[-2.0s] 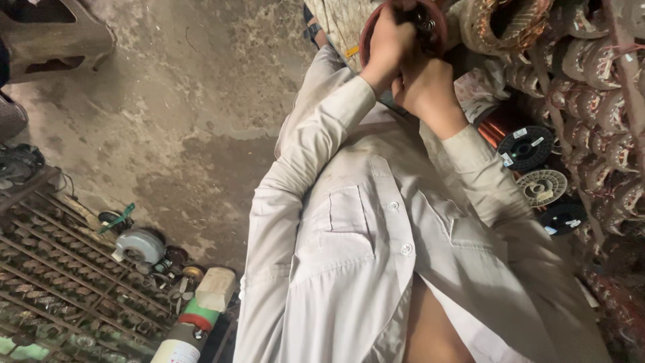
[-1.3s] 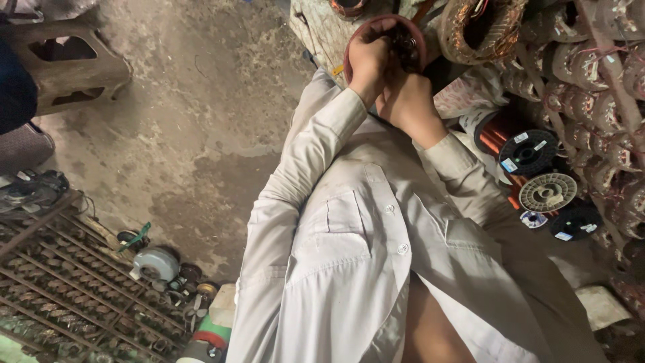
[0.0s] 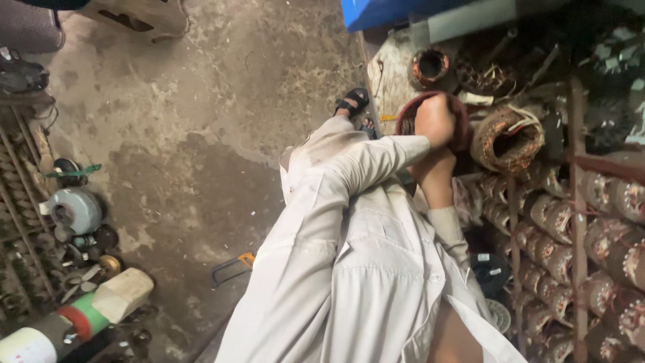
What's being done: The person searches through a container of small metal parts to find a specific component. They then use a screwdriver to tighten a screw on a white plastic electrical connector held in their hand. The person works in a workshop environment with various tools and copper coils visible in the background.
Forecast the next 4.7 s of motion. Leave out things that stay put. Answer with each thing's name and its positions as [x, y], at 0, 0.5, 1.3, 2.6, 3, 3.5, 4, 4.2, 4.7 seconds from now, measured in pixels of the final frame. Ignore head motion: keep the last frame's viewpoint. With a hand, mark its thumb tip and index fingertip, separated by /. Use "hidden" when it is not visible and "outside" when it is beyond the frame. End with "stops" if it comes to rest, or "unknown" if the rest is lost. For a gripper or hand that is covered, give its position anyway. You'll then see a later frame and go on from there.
white plastic electrical connector: hidden hidden hidden hidden [454, 141] [378, 77] [196, 41] [129, 2] outside
small metal screw: hidden hidden hidden hidden hidden hidden [171, 24] outside outside
left hand: [451, 109]/[451, 105] [453, 103]/[450, 101] [454, 120]/[460, 110] [446, 121]/[455, 111] [446, 123]/[452, 112] [329, 51]/[343, 37] [164, 29]/[163, 10] outside outside
right hand: [406, 156]/[417, 153] [408, 152]/[420, 148] [411, 145]/[422, 147] [448, 124]/[454, 124] [457, 116]/[454, 123] [357, 60]/[363, 59] [169, 21]/[148, 9] outside outside

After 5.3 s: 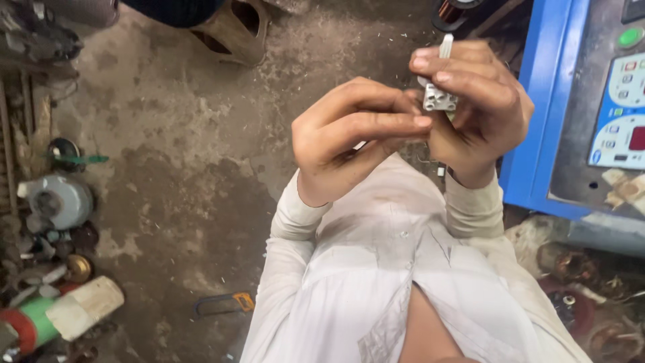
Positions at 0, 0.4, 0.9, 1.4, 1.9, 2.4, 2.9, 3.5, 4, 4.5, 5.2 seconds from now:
white plastic electrical connector: [439, 93] outside outside outside outside outside outside outside [391, 6] [457, 184] [484, 216]
small metal screw: [422, 87] outside outside outside outside outside hidden hidden hidden hidden hidden
left hand: [414, 138]/[414, 116] [474, 0]/outside outside outside outside outside outside outside [381, 22]/outside [456, 170]/[474, 165] [476, 209]/[485, 204]
right hand: [403, 89]/[445, 76] outside outside outside outside outside outside outside [384, 36]/[389, 10] [421, 189]/[444, 160] [468, 211]/[497, 187]

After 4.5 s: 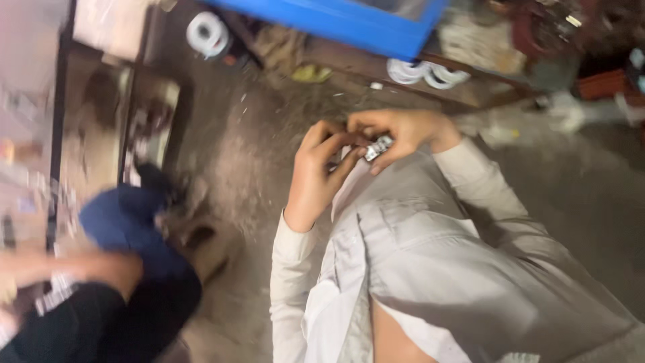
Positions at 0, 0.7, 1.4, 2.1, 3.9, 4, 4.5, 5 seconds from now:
red bowl of small metal parts: [552, 20] [552, 20] [565, 36] [589, 27] hidden hidden hidden hidden
white plastic electrical connector: [377, 148] [419, 116] [409, 86] [428, 59] [279, 135] [257, 143] [135, 137] [43, 102]
left hand: [361, 155]/[359, 141] [410, 124]/[408, 111] [396, 87]/[397, 81] [416, 65]/[417, 57] [281, 145]/[276, 133] [259, 154]/[255, 143] [147, 144]/[145, 138] [48, 106]/[51, 104]
right hand: [374, 174]/[352, 145] [409, 131]/[393, 100] [549, 74]/[544, 78] [591, 56]/[585, 47] unknown

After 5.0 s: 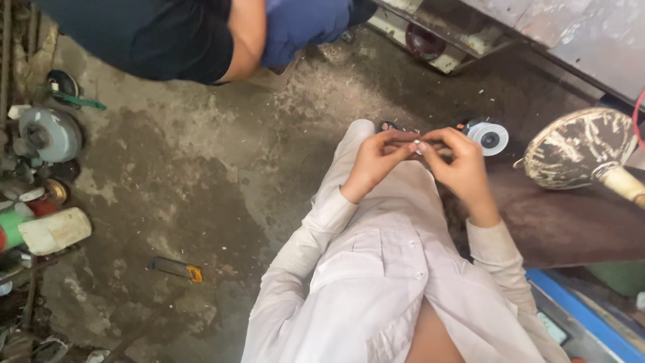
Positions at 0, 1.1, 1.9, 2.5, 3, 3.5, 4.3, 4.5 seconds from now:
white plastic electrical connector: [417, 147] [405, 50] [363, 27] outside outside outside outside outside
left hand: [412, 148]/[416, 137] [409, 44]/[403, 36] [362, 26]/[350, 17] outside outside outside outside outside
right hand: [421, 146]/[424, 141] outside outside outside outside unknown

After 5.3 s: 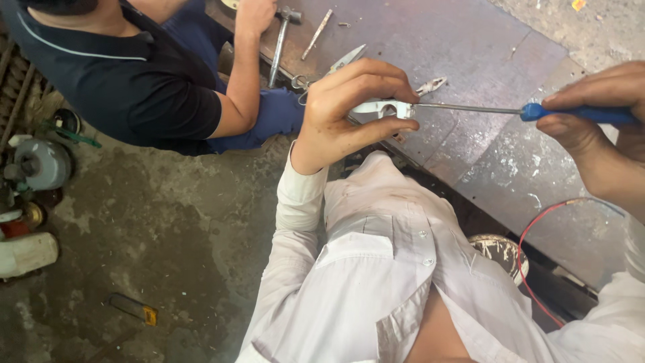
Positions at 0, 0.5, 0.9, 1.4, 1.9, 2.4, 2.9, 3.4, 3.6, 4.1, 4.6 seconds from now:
white plastic electrical connector: [389, 108] [400, 116] [403, 119] [402, 122] [408, 125] [403, 127] [405, 120] [415, 127] [422, 118] [427, 92] hidden
blue-handled screwdriver: [532, 112] [544, 122] [545, 127] [569, 140] [562, 145] [552, 138] [556, 130] [563, 124] [566, 118] [585, 101] [621, 75]
left hand: [415, 128]/[407, 95] [423, 140]/[420, 103] [426, 140]/[420, 104] [424, 147]/[419, 109] [429, 148]/[426, 111] [428, 149]/[423, 114] [431, 141]/[422, 95] [426, 129]/[412, 103] [424, 123]/[416, 105] [432, 112]/[425, 101] [433, 95]/[433, 81]
right hand: [544, 124]/[559, 108] [569, 133]/[594, 107] [578, 139]/[621, 112] [596, 156]/[632, 151] [589, 164]/[618, 166] [587, 155]/[630, 131] [591, 157]/[611, 137] [619, 118]/[592, 108] [597, 126]/[607, 115] [625, 116]/[621, 109] outside

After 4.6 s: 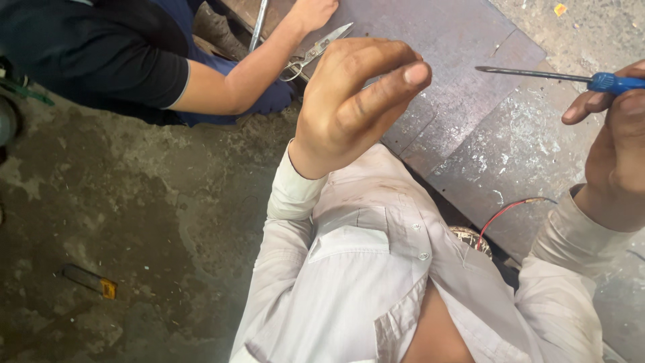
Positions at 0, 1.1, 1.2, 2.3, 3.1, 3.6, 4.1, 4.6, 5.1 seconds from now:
white plastic electrical connector: hidden [356, 148] [342, 158] outside [332, 1] outside outside outside outside
blue-handled screwdriver: [599, 82] [560, 78] [555, 86] outside [455, 58] [450, 131] [448, 149] [416, 138] [425, 132]
left hand: [418, 81]/[421, 65] [309, 163]/[323, 131] [298, 166]/[309, 134] outside outside unknown
right hand: [630, 108]/[618, 98] [583, 107]/[576, 98] [576, 114]/[575, 106] [326, 11]/[311, 1] [474, 55]/[476, 59] [463, 132]/[464, 134] [459, 155]/[463, 157] [429, 129]/[433, 123] [434, 130]/[421, 129]

